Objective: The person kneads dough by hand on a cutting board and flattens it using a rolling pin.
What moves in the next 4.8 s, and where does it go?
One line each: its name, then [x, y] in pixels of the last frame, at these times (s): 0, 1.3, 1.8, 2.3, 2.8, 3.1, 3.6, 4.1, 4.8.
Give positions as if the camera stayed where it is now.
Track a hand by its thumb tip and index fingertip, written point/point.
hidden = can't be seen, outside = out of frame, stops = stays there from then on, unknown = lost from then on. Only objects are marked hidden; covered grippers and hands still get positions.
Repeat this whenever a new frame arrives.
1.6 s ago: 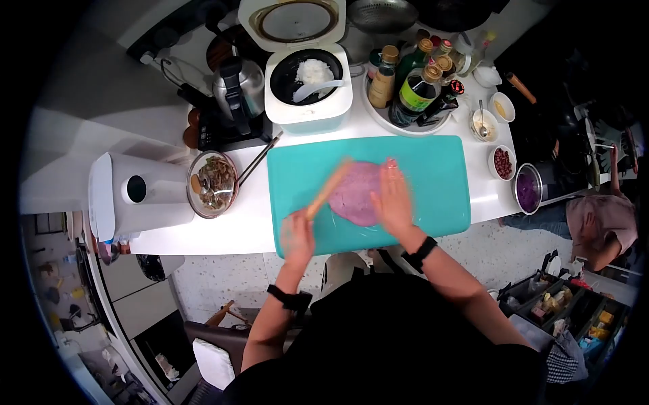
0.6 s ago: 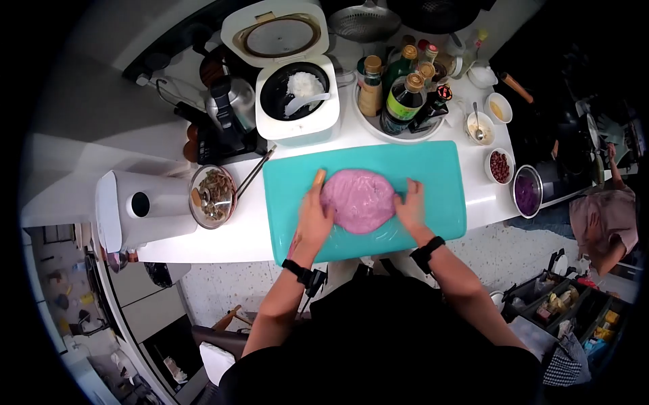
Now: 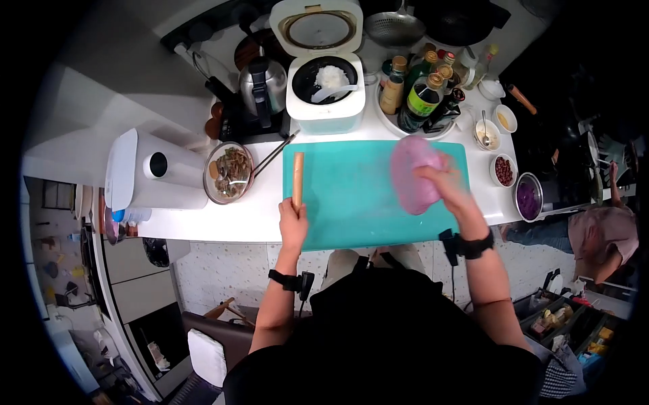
pink-purple dough: [417, 175] [385, 178] [385, 175] [386, 173] [391, 179] [397, 189] [375, 196] [378, 177] [377, 180]
wooden rolling pin: [297, 189] [384, 184] [383, 185] [385, 187] [401, 198] [453, 197] [377, 214] [381, 191] [381, 204]
left hand: [303, 205]/[294, 201] [380, 183]/[376, 159] [381, 189]/[377, 165] [382, 191]/[374, 163] [378, 174]/[369, 161] [394, 184]/[390, 177] [359, 210]/[349, 188] [367, 188]/[356, 165] [358, 210]/[353, 190]
right hand: [413, 171]/[411, 155] [393, 191]/[401, 169] [393, 193]/[403, 172] [395, 198]/[401, 178] [425, 209]/[424, 198] [458, 220]/[463, 213] [389, 223]/[398, 201] [395, 190]/[407, 168] [398, 217]/[404, 197]

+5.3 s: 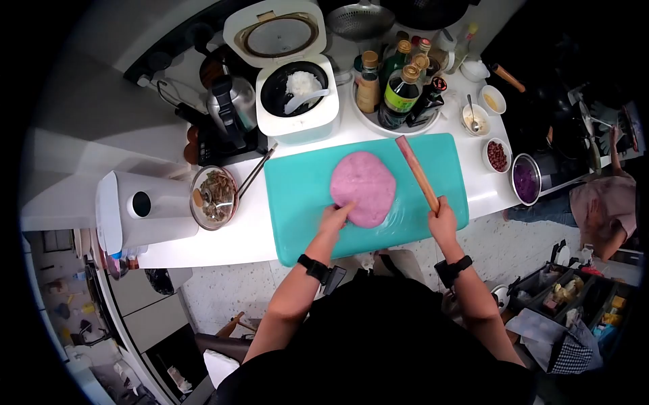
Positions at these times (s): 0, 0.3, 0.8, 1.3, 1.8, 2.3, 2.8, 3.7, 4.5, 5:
pink-purple dough: [363, 188] [362, 202] [353, 214] [349, 201] [350, 195] [352, 195] [358, 200] [375, 212] [378, 196] [379, 192]
wooden rolling pin: [420, 178] [393, 179] [357, 215] [350, 191] [348, 178] [351, 175] [366, 207] [432, 202] [382, 177] [382, 173]
left hand: [351, 202]/[345, 201] [351, 225]/[351, 222] [337, 218]/[323, 198] [330, 186]/[314, 167] [330, 166]/[314, 149] [334, 165]/[319, 146] [347, 187]/[328, 170] [360, 260]/[367, 244] [366, 160]/[351, 140] [369, 156]/[352, 137]
right hand: [433, 210]/[436, 202] [409, 205]/[419, 199] [373, 219]/[382, 193] [365, 184]/[373, 160] [362, 164]/[368, 142] [364, 158]/[371, 137] [392, 207]/[389, 194] [447, 232]/[455, 224] [399, 170]/[408, 154] [398, 161]/[411, 144]

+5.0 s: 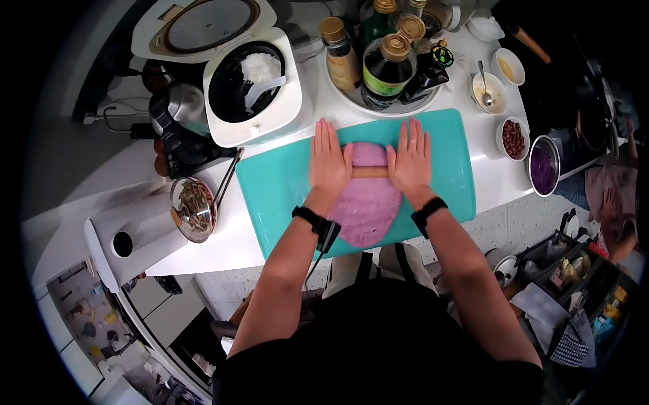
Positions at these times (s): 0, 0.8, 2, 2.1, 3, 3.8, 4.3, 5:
pink-purple dough: [366, 195] [362, 198] [365, 204] [366, 202] [369, 224] [340, 197] stops
wooden rolling pin: [369, 172] [401, 237] [419, 233] [418, 235] [452, 206] [347, 216] [348, 223] [351, 223]
left hand: [351, 151]/[328, 128] [349, 166]/[342, 157] [350, 179]/[352, 176] [350, 177]/[351, 174] [357, 237]/[356, 222] [327, 213]/[309, 192] [329, 229]/[309, 207] [330, 204]/[314, 180]
right hand: [388, 155]/[405, 131] [430, 250]/[430, 241] [449, 258]/[451, 249] [448, 258]/[450, 248] [459, 247]/[464, 238] [363, 213]/[366, 185] [369, 224]/[376, 193] [383, 225]/[381, 208]

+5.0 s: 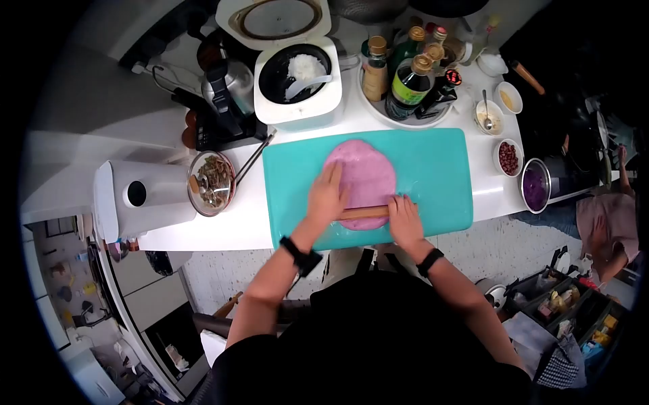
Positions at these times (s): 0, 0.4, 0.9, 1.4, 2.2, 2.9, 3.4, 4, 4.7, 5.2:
pink-purple dough: [362, 184] [360, 186] [405, 224] [362, 204] [363, 197] [366, 190] [367, 184] [367, 184] [364, 190] [361, 197]
wooden rolling pin: [363, 212] [407, 233] [485, 197] [366, 212] [367, 212] [366, 183] [367, 168] [368, 184] [366, 207] [366, 233]
left hand: [349, 189]/[338, 166] [361, 168]/[350, 153] [393, 213]/[395, 201] [330, 213]/[313, 192] [350, 211]/[334, 187] [349, 163]/[335, 142] [354, 142]/[348, 122] [357, 174]/[344, 149] [353, 181]/[343, 156] [356, 239]/[347, 215]
right hand: [391, 217]/[391, 201] [439, 252]/[439, 243] [477, 240]/[483, 232] [390, 224]/[391, 210] [386, 216]/[395, 190] [381, 167]/[389, 142] [386, 149]/[389, 129] [385, 178]/[395, 154] [379, 181]/[386, 158] [377, 241]/[383, 219]

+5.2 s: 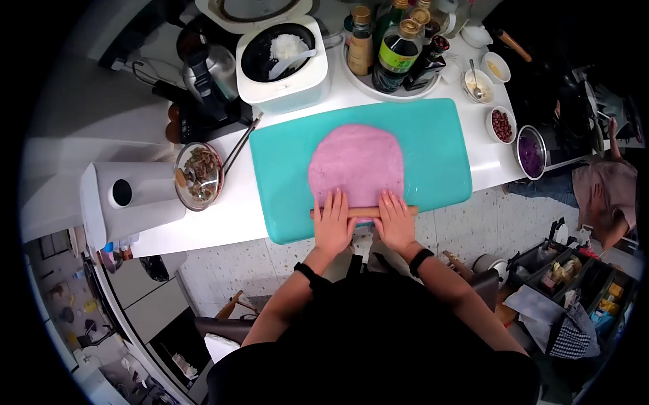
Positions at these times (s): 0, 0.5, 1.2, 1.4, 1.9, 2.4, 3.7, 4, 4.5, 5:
pink-purple dough: [356, 173] [358, 171] [366, 188] [366, 177] [363, 183] [363, 183] [363, 168] [364, 164] [362, 168] [363, 172]
wooden rolling pin: [364, 212] [374, 208] [432, 153] [432, 153] [432, 153] [401, 157] [359, 143] [358, 128] [358, 163] [356, 187]
left hand: [354, 216]/[343, 191] [341, 143]/[331, 122] [368, 178]/[369, 166] [347, 172]/[351, 157] [328, 215]/[326, 195] [315, 185]/[298, 173] [342, 125]/[338, 103] [347, 111]/[342, 93] [349, 181]/[340, 154] [352, 183]/[344, 157]
right hand: [377, 217]/[381, 193] [411, 221]/[409, 210] [396, 185]/[402, 155] [401, 191]/[394, 180] [412, 214]/[411, 190] [424, 179]/[423, 167] [378, 127]/[388, 111] [378, 118]/[387, 111] [380, 182]/[392, 158] [379, 186]/[384, 164]

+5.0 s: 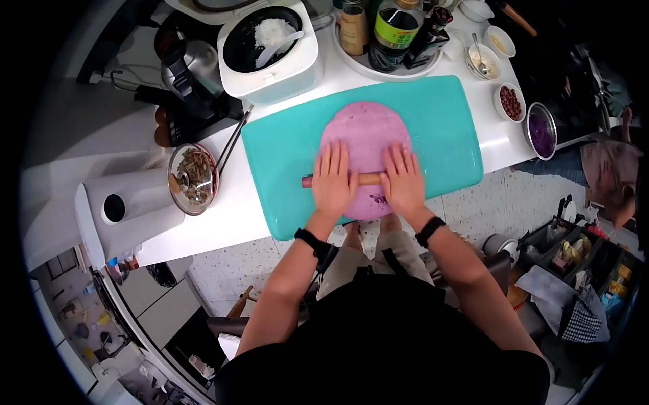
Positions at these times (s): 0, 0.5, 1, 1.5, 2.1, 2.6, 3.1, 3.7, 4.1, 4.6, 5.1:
wooden rolling pin: [360, 179] [363, 209] [379, 224] [483, 125] [460, 117] [460, 117] [441, 122] [315, 153] [320, 174] [342, 189] [426, 167]
left hand: [355, 173]/[344, 145] [350, 191]/[343, 167] [349, 214]/[342, 190] [332, 178]/[307, 170] [349, 203]/[337, 199] [334, 224]/[335, 211] [322, 182]/[307, 174] [314, 139]/[298, 118] [329, 185]/[307, 161] [336, 202]/[325, 178] [388, 183]/[391, 163]
right hand: [384, 175]/[389, 150] [385, 193]/[392, 169] [406, 212]/[400, 196] [446, 145]/[448, 121] [364, 128]/[355, 124] [442, 177]/[429, 165] [446, 146]/[448, 132] [341, 140]/[345, 111] [360, 198]/[364, 165] [368, 208]/[367, 180] [422, 186]/[421, 163]

